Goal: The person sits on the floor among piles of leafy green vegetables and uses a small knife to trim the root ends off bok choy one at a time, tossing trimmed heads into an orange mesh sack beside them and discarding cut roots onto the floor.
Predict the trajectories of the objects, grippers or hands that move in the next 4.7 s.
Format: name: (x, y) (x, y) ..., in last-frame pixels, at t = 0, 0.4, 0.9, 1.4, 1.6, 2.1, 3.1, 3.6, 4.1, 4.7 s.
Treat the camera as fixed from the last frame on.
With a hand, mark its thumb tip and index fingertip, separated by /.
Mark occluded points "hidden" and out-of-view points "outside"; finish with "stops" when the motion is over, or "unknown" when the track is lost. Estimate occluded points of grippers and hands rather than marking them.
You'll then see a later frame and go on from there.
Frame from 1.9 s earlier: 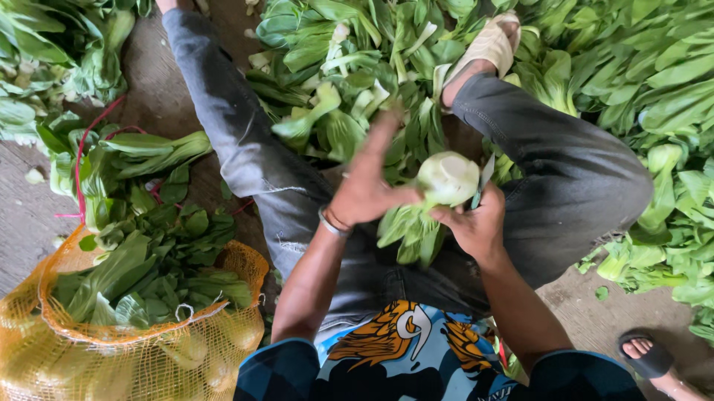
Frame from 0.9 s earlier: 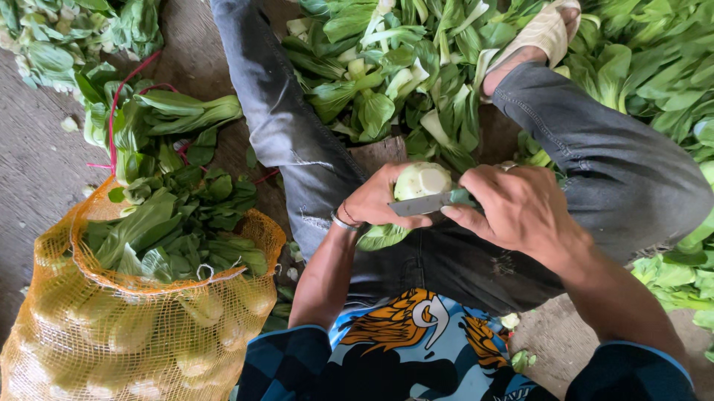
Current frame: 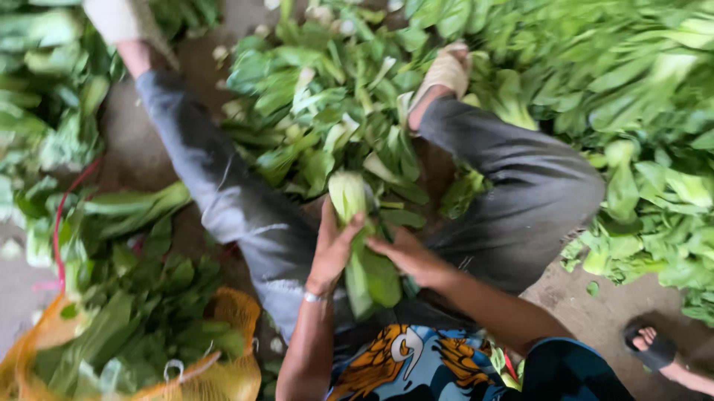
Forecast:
small knife with green handle: (440, 205) (461, 195) (507, 124) (498, 153) (499, 132) (465, 156) (389, 215) (395, 208) (439, 176) (424, 172)
bok choy head: (361, 239) (422, 138) hidden hidden hidden hidden hidden hidden hidden hidden
bok choy head: (143, 205) (143, 205) (143, 205) (143, 205) (143, 205) (158, 231) (354, 211) (355, 214) (381, 190) (394, 189)
left hand: (359, 215)/(345, 189) (232, 237)/(207, 230) (221, 275)/(203, 271) (218, 239)/(194, 225) (198, 197)/(179, 182) (190, 206)/(164, 192) (377, 213)/(359, 177) (383, 226)/(363, 186) (403, 210)/(378, 170) (405, 213)/(386, 160)
right hand: (371, 239)/(368, 223) (477, 129)/(462, 131) (477, 130)/(477, 110) (484, 126)/(479, 116) (480, 130)/(476, 121) (472, 167)/(462, 164) (405, 223)/(416, 198) (410, 213)/(418, 192) (420, 194)/(426, 166) (404, 191)/(406, 153)

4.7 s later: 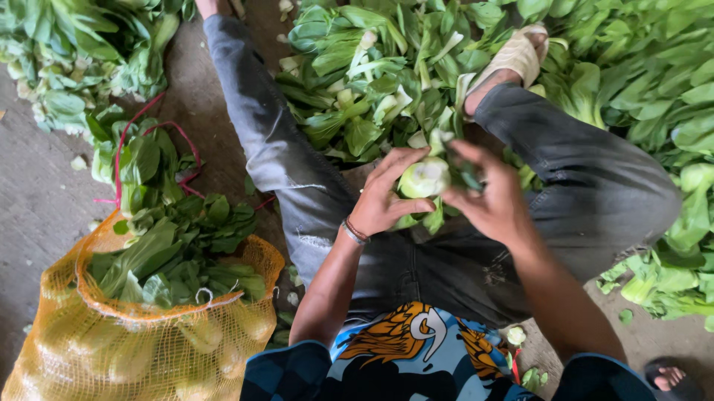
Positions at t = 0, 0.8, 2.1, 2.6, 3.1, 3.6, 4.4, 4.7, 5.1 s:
small knife with green handle: (465, 170) (463, 174) (526, 144) (499, 142) (419, 191) (419, 212) (449, 147) (473, 178) (545, 163)
bok choy head: (423, 183) (453, 206) hidden hidden hidden hidden hidden hidden hidden
bok choy head: hidden hidden (264, 153) (231, 164) (357, 180) (385, 217) (400, 238) (396, 221) (378, 233)
left hand: (434, 211)/(426, 150) (355, 286)/(352, 245) (299, 167)/(264, 172) (254, 155)/(214, 155) (401, 173)/(379, 144) (417, 213)/(405, 166) (411, 252)/(413, 213) (411, 242)/(406, 213) (362, 205)/(357, 194)
right hand: (439, 187)/(450, 146) (457, 196)/(479, 193) (514, 155)/(505, 151) (483, 150)/(473, 135) (426, 201)/(443, 175) (430, 226)/(452, 193) (460, 164)/(482, 144) (460, 181)/(461, 179) (376, 246)/(371, 235)

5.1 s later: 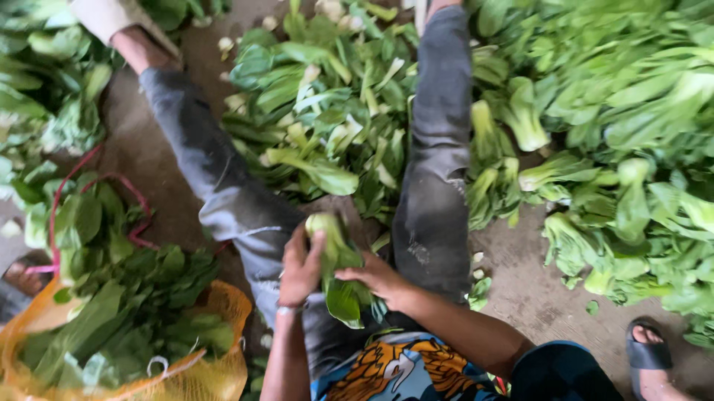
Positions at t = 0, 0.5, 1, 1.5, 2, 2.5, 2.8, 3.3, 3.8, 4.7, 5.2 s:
small knife with green handle: (490, 174) (574, 146) (474, 167) (467, 168) (445, 161) (413, 181) (392, 210) (419, 201) (381, 228) (367, 249) hidden
bok choy head: hidden hidden hidden hidden (108, 310) (220, 186) (322, 206) (367, 248) (361, 219) (354, 234) (365, 238)
left hand: (321, 234)/(315, 222) (211, 266)/(184, 278) (206, 274)/(187, 269) (127, 249)/(74, 274) (137, 253)/(83, 273) (248, 193)/(197, 189) (333, 204)/(304, 167) (376, 269)/(368, 213) (378, 239)/(358, 194) (381, 252)/(352, 219) (383, 257)/(352, 210)
right hand: (341, 273)/(336, 261) (619, 105)/(599, 117) (467, 153)/(462, 157) (459, 168)/(449, 164) (436, 172)/(429, 169) (395, 191)/(389, 180) (393, 223)/(390, 201) (393, 212)/(398, 202) (383, 236)/(400, 215) (369, 260)/(394, 229) (439, 173)/(444, 186)

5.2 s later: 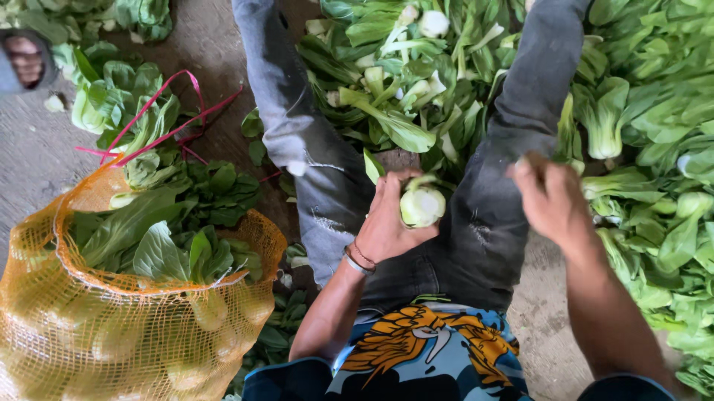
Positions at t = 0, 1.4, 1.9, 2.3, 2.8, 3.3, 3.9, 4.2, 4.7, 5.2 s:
small knife with green handle: hidden outside (487, 171) (487, 155) (468, 181) (465, 180) (452, 194) (462, 189) (453, 187) (438, 202)
bok choy head: hidden hidden hidden hidden hidden hidden (259, 146) (250, 142) (371, 185) (402, 220)
left hand: (434, 229)/(416, 173) (284, 139)/(258, 124) (247, 176)/(219, 194) (258, 161)/(251, 178) (214, 186)/(145, 184) (219, 178)/(201, 160) (277, 145)/(249, 147) (260, 146)/(236, 145) (377, 185)/(361, 144) (419, 224)/(422, 203)
right hand: (518, 157)/(514, 173) outside (472, 162)/(463, 156) (473, 161)/(466, 154) (455, 188)/(449, 184) (451, 187)/(446, 183) (439, 205)/(434, 199) (449, 198)/(443, 190) (451, 197)/(452, 176) (427, 211)/(429, 183)

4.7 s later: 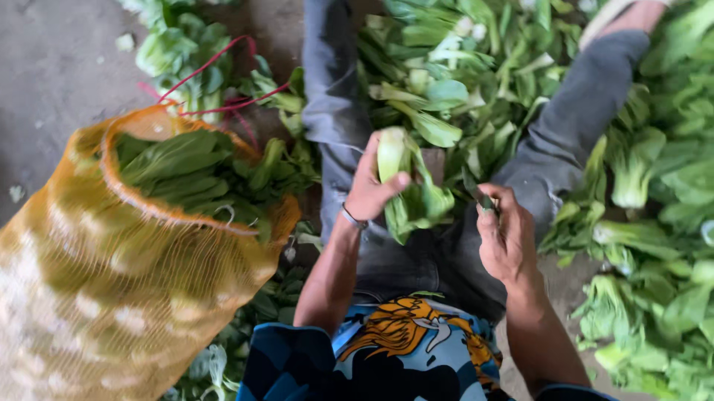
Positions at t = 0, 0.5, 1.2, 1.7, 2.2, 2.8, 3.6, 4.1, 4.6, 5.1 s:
small knife with green handle: (481, 197) (463, 208) (475, 189) (436, 220) (430, 226) (513, 195) outside (548, 195) (499, 187) (466, 197)
bok choy head: (402, 178) (423, 220) (400, 214) (416, 202) (416, 208) (416, 216) hidden hidden hidden hidden
bok choy head: hidden hidden hidden hidden hidden hidden hidden (278, 160) (270, 124) (415, 159)
left hand: (408, 179)/(400, 138) (438, 227)/(445, 208) (406, 207)/(420, 187) (435, 223)/(422, 187) (433, 226)/(419, 195) (435, 231)/(421, 204) (258, 129)/(233, 124) (289, 159)/(253, 148) (275, 124)/(253, 111) (413, 172)/(424, 128)
right hand: (476, 207)/(482, 187) (450, 215)/(458, 189) (479, 198)/(480, 186) (442, 231)/(458, 215) (436, 236)/(455, 218) (498, 197)/(505, 196) outside (546, 173)/(541, 167) (480, 187)/(473, 177) (465, 206)/(487, 188)

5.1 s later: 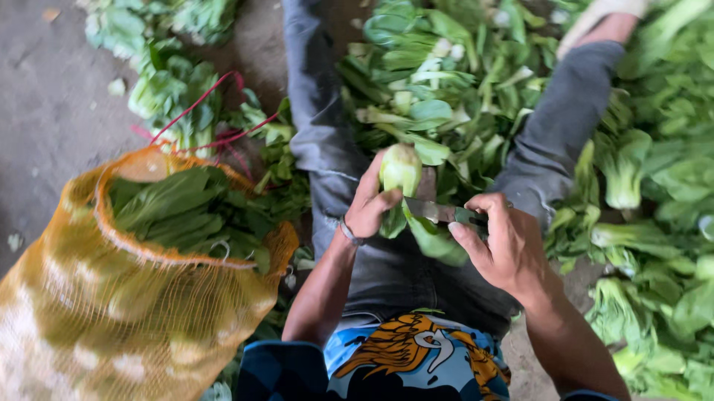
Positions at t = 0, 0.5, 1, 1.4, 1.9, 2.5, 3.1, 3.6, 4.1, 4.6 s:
small knife with green handle: (453, 215) (459, 228) (443, 246) (498, 210) (489, 225) (520, 217) (481, 234) (514, 216) (487, 210) (484, 223)
bok choy head: (402, 180) (424, 210) (420, 240) (427, 262) (458, 222) (474, 222) (435, 237) (438, 194) (427, 193) (418, 198)
left hand: (400, 194)/(408, 150) (430, 227)/(440, 199) (425, 258)/(440, 232) (421, 292)/(447, 256) (461, 249)/(459, 201) (437, 206)/(431, 192) (405, 218)/(393, 189) (458, 244)/(457, 204) (458, 210)/(463, 205) (430, 211)/(445, 202)
right hand: (452, 224)/(473, 204) (464, 241)/(492, 225) (452, 258)/(474, 232) (502, 220)/(524, 205) (463, 244)/(478, 209) (492, 232)/(493, 204) (456, 245)/(461, 223) (478, 226)/(498, 205) (478, 207)/(481, 189) (448, 222)/(470, 203)

